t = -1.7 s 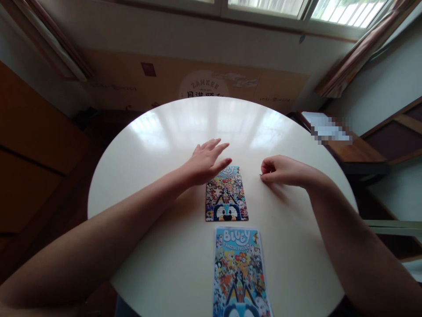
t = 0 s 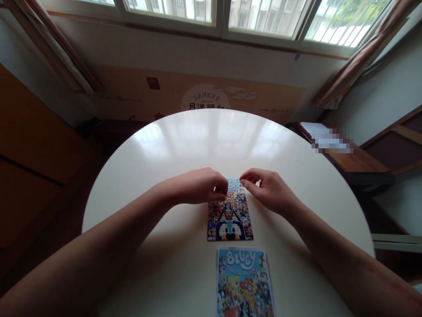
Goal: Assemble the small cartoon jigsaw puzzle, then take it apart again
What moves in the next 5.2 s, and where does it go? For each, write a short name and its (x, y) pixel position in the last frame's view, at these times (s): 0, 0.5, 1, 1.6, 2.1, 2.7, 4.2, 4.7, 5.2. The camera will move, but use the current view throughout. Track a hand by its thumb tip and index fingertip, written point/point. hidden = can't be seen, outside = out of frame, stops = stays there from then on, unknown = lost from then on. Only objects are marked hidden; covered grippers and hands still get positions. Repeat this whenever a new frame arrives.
small jigsaw piece: (225, 196) (221, 208) hidden hidden hidden hidden hidden hidden hidden
left hand: (222, 199)/(221, 202) (217, 208)/(218, 206) (220, 202)/(218, 200) (223, 203)/(215, 200) (223, 204)/(213, 202) (221, 206)/(227, 172) (223, 202)/(228, 170) (226, 202)/(227, 170) (210, 154)/(211, 148)
right hand: (243, 183)/(240, 183) (243, 188)/(239, 188) (243, 190)/(239, 191) (242, 192)/(237, 193) (243, 193)/(237, 194) (242, 207)/(231, 198) (230, 204)/(225, 176) (228, 205)/(224, 177) (232, 209)/(222, 196)

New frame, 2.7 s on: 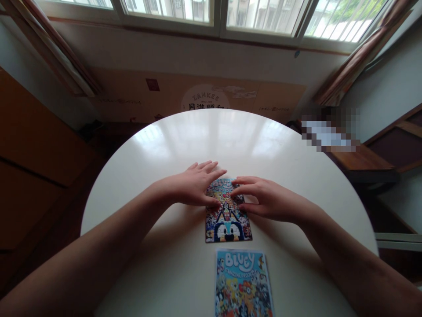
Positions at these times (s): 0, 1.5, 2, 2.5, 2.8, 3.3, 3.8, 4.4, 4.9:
small cartoon jigsaw puzzle: (228, 210) (228, 210) (228, 210) (228, 210) (223, 208) (246, 182) (288, 151) (290, 141) (290, 140)
left hand: (220, 207)/(226, 172) (222, 203)/(227, 170) (225, 203)/(226, 170) (208, 155)/(209, 149) (206, 153)/(206, 148) (204, 155)/(204, 150) (206, 161)/(205, 155) stops
right hand: (240, 207)/(230, 199) (229, 204)/(224, 176) (227, 205)/(223, 178) (231, 210)/(220, 197) (222, 241)/(212, 227) (240, 200)/(235, 192) (295, 162)/(284, 156) (290, 154)/(291, 147) (288, 149)/(290, 142)

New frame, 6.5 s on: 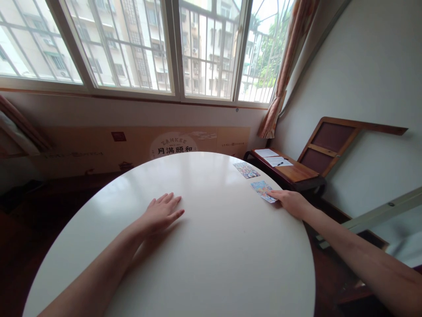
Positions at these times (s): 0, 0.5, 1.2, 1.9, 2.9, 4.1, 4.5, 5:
left hand: (182, 211)/(179, 198) (181, 209)/(179, 199) (173, 197)/(170, 192) (171, 199)/(168, 197) (168, 197)/(166, 197) stops
right hand: (280, 198)/(267, 193) (280, 192)/(268, 186) (222, 213)/(219, 200) (216, 198)/(216, 189) stops

